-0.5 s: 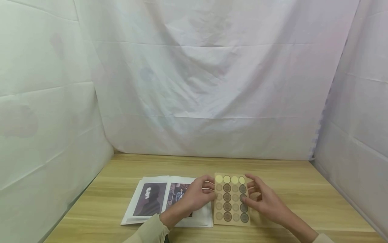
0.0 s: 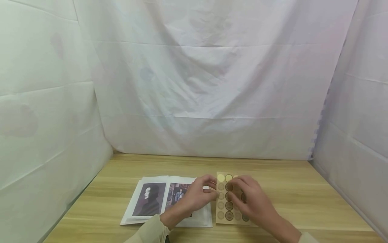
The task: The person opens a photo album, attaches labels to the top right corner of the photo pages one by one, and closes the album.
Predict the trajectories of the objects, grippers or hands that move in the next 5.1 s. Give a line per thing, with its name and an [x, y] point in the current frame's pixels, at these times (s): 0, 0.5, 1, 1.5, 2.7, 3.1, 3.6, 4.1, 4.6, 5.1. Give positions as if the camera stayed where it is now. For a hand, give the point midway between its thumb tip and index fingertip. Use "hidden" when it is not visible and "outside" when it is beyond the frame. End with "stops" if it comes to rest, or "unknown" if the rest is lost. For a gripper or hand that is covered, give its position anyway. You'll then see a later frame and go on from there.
light tan round sticker: [221, 186] [218, 187] [219, 188] [221, 187] [221, 186] [223, 184] [226, 181] [229, 180] [231, 181] [233, 181]
right hand: [230, 192] [221, 195] [222, 195] [222, 195] [224, 192] [226, 188] [230, 184] [232, 184] [235, 185] [236, 185]

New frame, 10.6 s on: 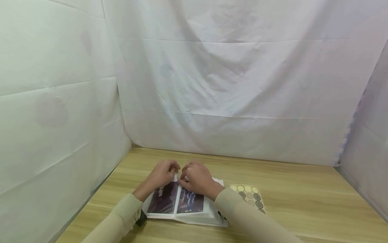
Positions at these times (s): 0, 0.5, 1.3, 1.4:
right hand: [180, 181] [181, 182] [186, 178] [188, 175]

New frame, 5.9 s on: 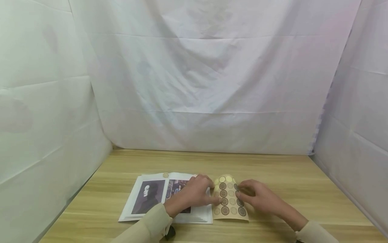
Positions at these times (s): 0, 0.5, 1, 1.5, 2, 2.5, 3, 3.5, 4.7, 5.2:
sheet of round stickers: [230, 196] [230, 192] stops
dark brown round sticker: [222, 186] [222, 186] [222, 186] [222, 186] [222, 186] [222, 186] [229, 181] [229, 180] [233, 175] [234, 174]
left hand: [216, 202] [222, 192] [221, 184] [224, 186] [227, 187] [228, 185] [229, 186] [228, 186] [226, 184] [225, 185]
right hand: [238, 193] [239, 185] [243, 185] [244, 182] [244, 175] [229, 187] [230, 187] [230, 185] [237, 177] [238, 176]

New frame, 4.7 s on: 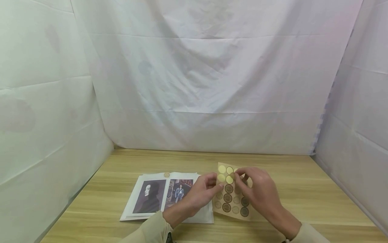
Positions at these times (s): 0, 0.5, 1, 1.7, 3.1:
sheet of round stickers: [233, 191] [233, 191] [232, 192] [234, 195] [234, 202]
left hand: [226, 184] [226, 184] [226, 186] [222, 181] [219, 189]

